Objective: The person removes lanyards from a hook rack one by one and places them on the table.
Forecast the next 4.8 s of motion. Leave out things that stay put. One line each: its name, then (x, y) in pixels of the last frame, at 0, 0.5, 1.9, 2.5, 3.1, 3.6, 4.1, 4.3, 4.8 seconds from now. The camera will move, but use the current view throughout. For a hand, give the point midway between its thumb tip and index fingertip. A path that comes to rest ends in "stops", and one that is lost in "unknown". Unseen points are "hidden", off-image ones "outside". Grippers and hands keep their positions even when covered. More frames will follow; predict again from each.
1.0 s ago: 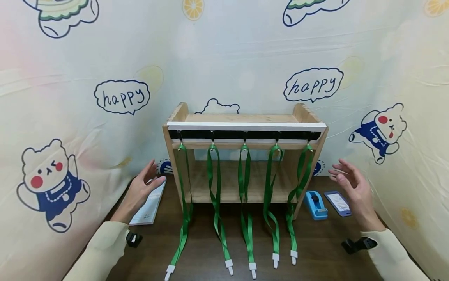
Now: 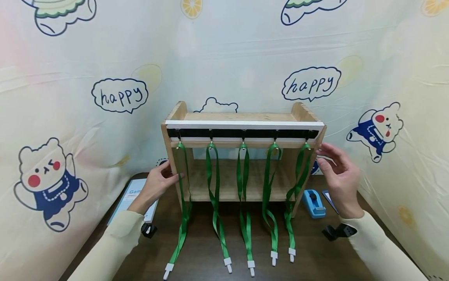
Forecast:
green lanyard with white clip: (292, 194) (292, 194) (293, 200) (286, 198) (292, 201) (301, 201) (320, 203) (325, 207) (328, 218)
right hand: (316, 152) (306, 151) (298, 148) (295, 149) (299, 152) (309, 152) (337, 154) (346, 158) (345, 177)

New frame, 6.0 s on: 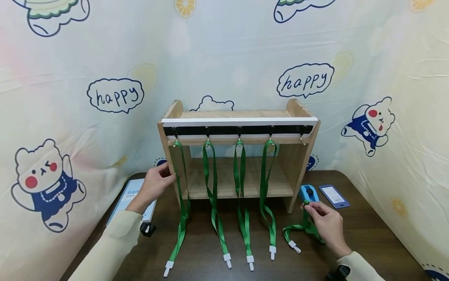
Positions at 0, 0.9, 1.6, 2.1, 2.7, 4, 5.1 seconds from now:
right hand: (301, 206) (294, 219) (297, 206) (307, 192) (329, 164) (309, 140) (274, 147)

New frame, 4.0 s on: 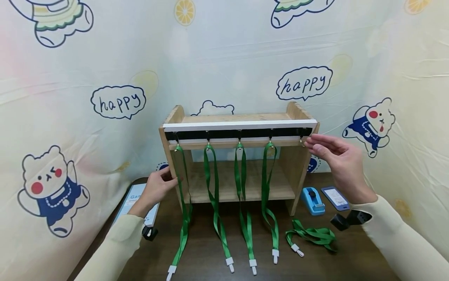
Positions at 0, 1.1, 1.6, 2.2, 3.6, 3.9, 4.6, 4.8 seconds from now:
green lanyard with white clip: (265, 199) (265, 199) (265, 199) (263, 199) (262, 199) (264, 200) (270, 206) (271, 212)
right hand: (308, 142) (274, 149) (265, 153) (256, 153) (258, 150) (261, 152) (270, 170) (273, 177)

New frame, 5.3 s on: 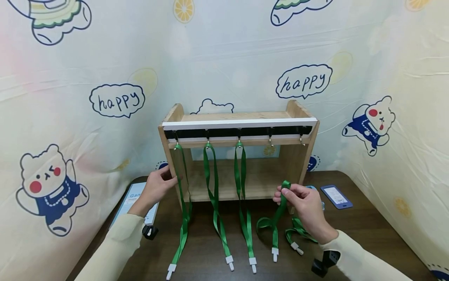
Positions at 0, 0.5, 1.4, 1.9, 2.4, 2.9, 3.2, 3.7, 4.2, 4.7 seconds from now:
green lanyard with white clip: (274, 219) (271, 229) (267, 233) stops
right hand: (274, 191) (269, 204) (261, 210) (260, 210) (259, 212) (261, 212) (262, 211) (264, 206) (273, 191) (280, 172)

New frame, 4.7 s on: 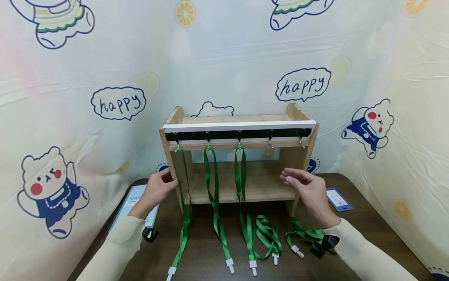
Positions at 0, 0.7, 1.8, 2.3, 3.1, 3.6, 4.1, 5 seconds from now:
right hand: (280, 174) (277, 155) (250, 154) (240, 155) (228, 157) (222, 158) stops

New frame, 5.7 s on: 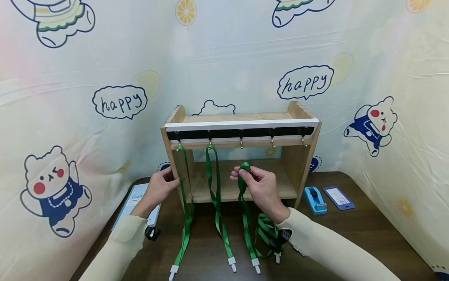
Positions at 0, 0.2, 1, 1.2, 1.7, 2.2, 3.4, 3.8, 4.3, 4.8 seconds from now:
green lanyard with white clip: (246, 212) (246, 216) (245, 226) (246, 230) (245, 237) stops
right hand: (230, 171) (232, 176) (235, 205) (237, 211) (235, 218) (234, 216) (232, 214) (232, 213) (233, 212) (232, 209)

